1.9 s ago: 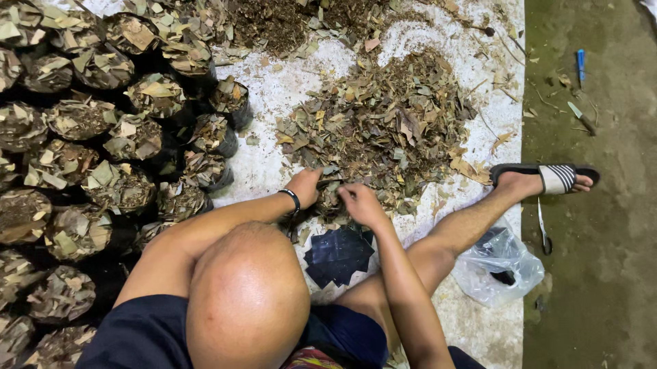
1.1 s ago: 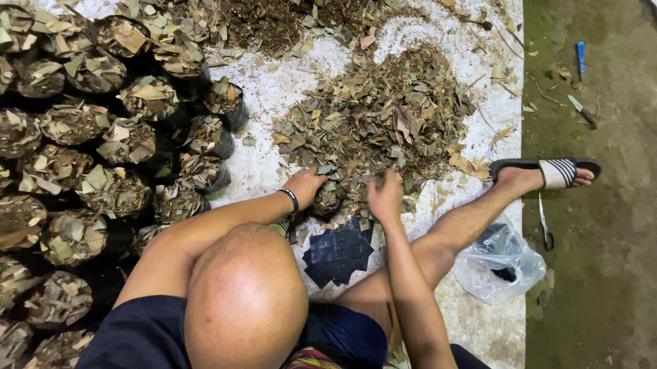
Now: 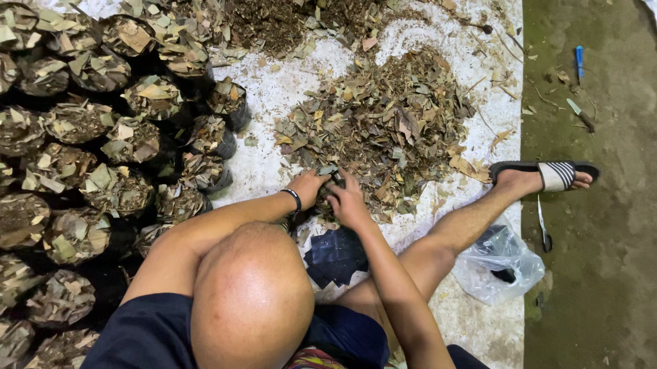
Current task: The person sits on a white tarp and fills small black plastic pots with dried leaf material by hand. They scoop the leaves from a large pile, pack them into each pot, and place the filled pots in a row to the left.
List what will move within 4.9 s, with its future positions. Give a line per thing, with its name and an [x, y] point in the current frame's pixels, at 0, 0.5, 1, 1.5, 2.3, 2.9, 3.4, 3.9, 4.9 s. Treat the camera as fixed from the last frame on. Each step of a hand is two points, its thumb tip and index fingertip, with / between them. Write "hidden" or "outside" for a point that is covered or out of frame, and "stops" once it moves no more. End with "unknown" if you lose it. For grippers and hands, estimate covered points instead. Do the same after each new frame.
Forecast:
right hand: [329, 198]/[327, 186] [327, 208]/[331, 191] [341, 179]/[340, 141] [348, 167]/[337, 149] [355, 159]/[368, 136] [349, 187]/[356, 144] [359, 174]/[353, 160] [359, 189]/[358, 146] [350, 171]/[341, 159]

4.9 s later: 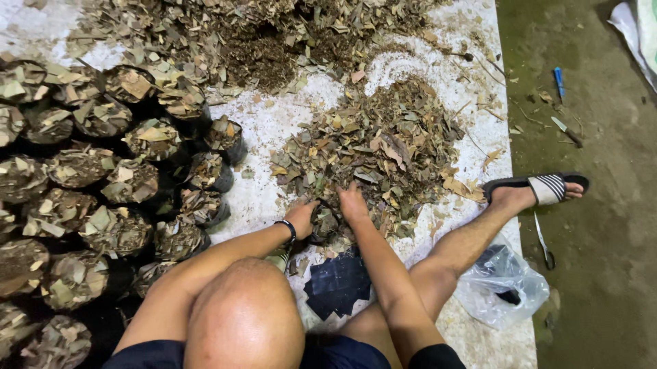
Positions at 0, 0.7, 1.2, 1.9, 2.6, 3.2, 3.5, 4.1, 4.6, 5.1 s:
small black plastic pot: [325, 222] [330, 224] [321, 223] [324, 230] [321, 230] [316, 223] [316, 219] [318, 216] [312, 220] [308, 213]
left hand: [310, 226]/[319, 201] [320, 224]/[325, 202] [312, 222]/[322, 199] [315, 225]/[324, 200] [310, 222]/[323, 202] [308, 217]/[324, 196] [313, 219]/[303, 208] [306, 209]/[307, 196] [302, 206]/[302, 205] [294, 207]/[295, 203]
right hand: [346, 198]/[337, 187] [337, 208]/[345, 192] [335, 235]/[321, 217] [324, 227]/[324, 216] [321, 225]/[321, 210] [318, 216]/[318, 215] [320, 215]/[329, 210] [335, 216]/[330, 198] [323, 226]/[312, 216] [314, 208]/[320, 203]

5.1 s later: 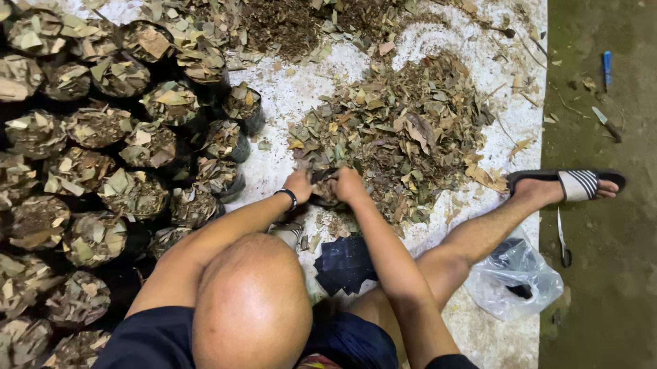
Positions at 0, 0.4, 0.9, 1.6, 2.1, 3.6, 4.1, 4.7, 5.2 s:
small black plastic pot: [323, 188] [324, 189] [317, 187] [318, 187] [322, 187] [332, 194] [336, 200] stops
left hand: [310, 180]/[311, 176] [317, 190]/[312, 180] [311, 192]/[303, 188] [308, 185]/[308, 181] [320, 174]/[312, 160] [324, 180]/[322, 164] [329, 191]/[317, 182] [338, 182]/[340, 178] [333, 183]/[335, 181]
right hand: [331, 182]/[337, 178] [336, 183]/[335, 178] [335, 202]/[318, 189] [323, 204]/[315, 196] [328, 208]/[322, 197] [340, 222]/[350, 200] [351, 201]/[355, 181] [322, 212]/[344, 187] [316, 212]/[332, 197]

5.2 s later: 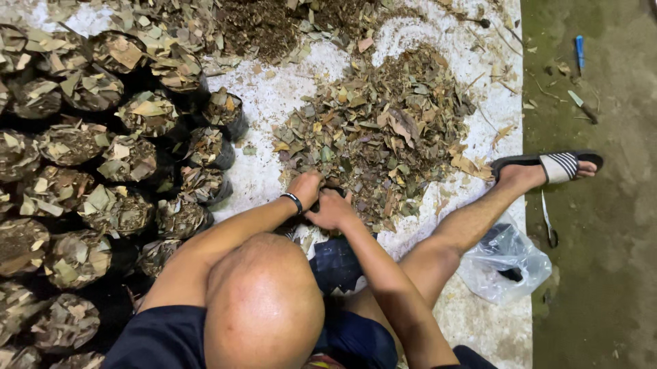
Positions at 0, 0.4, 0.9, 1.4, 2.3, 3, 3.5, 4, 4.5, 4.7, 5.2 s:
left hand: [320, 183]/[321, 181] [309, 184]/[304, 178] [306, 190]/[305, 189] [314, 187]/[309, 171] [313, 181]/[309, 166] [320, 186]/[323, 183] [316, 188]/[319, 170] [306, 193]/[318, 179] stops
right hand: [303, 215]/[319, 198] [327, 195]/[324, 184] [312, 220]/[310, 198] [314, 223]/[313, 205] [325, 215]/[325, 193] [304, 224]/[322, 198] [321, 220]/[325, 200] [351, 212]/[356, 170] [362, 195]/[352, 179] [365, 182]/[360, 165] [360, 187]/[369, 164]

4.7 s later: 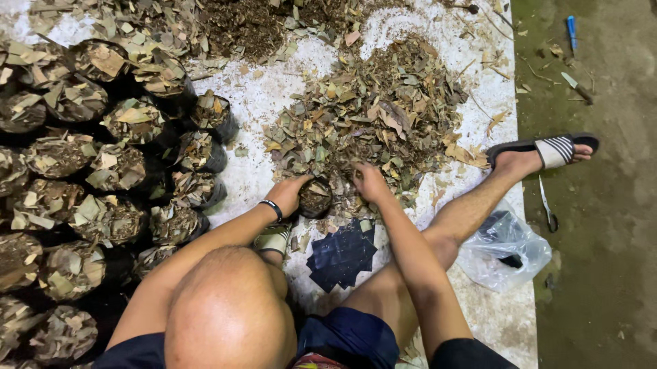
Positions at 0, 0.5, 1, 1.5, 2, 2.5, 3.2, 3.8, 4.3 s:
right hand: [357, 180]/[352, 163] [351, 185]/[359, 162] [348, 187]/[340, 174] [344, 168]/[352, 145] [343, 166]/[342, 144] [358, 167]/[362, 143] [351, 169]/[338, 157] [352, 171]/[352, 161] [347, 176]/[340, 159]

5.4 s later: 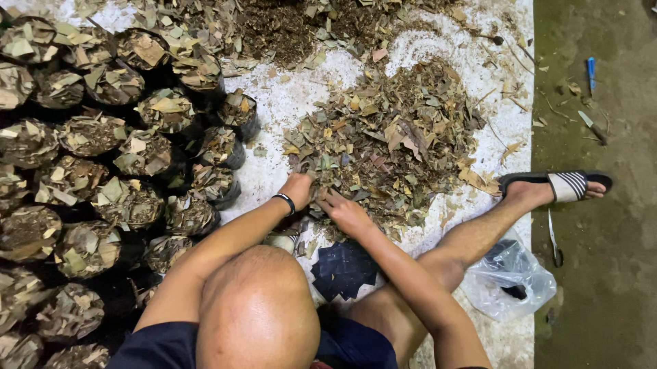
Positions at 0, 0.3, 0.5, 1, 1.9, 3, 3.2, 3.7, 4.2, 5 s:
small black plastic pot: [320, 201] [318, 199] [314, 200] [311, 201] [320, 202] [323, 209] [324, 208] [330, 206] stops
left hand: [310, 189]/[310, 187] [310, 187]/[310, 188] [305, 192]/[302, 189] [304, 200]/[301, 198] [315, 187]/[319, 177] [310, 199]/[309, 193] [313, 196]/[317, 183] [325, 193]/[330, 184] [324, 211]/[332, 203] [325, 213]/[336, 204]
right hand: [334, 211]/[319, 199] [323, 202]/[323, 203] [325, 199]/[326, 201] [319, 195]/[318, 194] [331, 211]/[332, 193] [315, 231]/[324, 212] [313, 232]/[318, 210] [350, 201]/[353, 190] [344, 210]/[349, 203] [346, 207]/[351, 197]

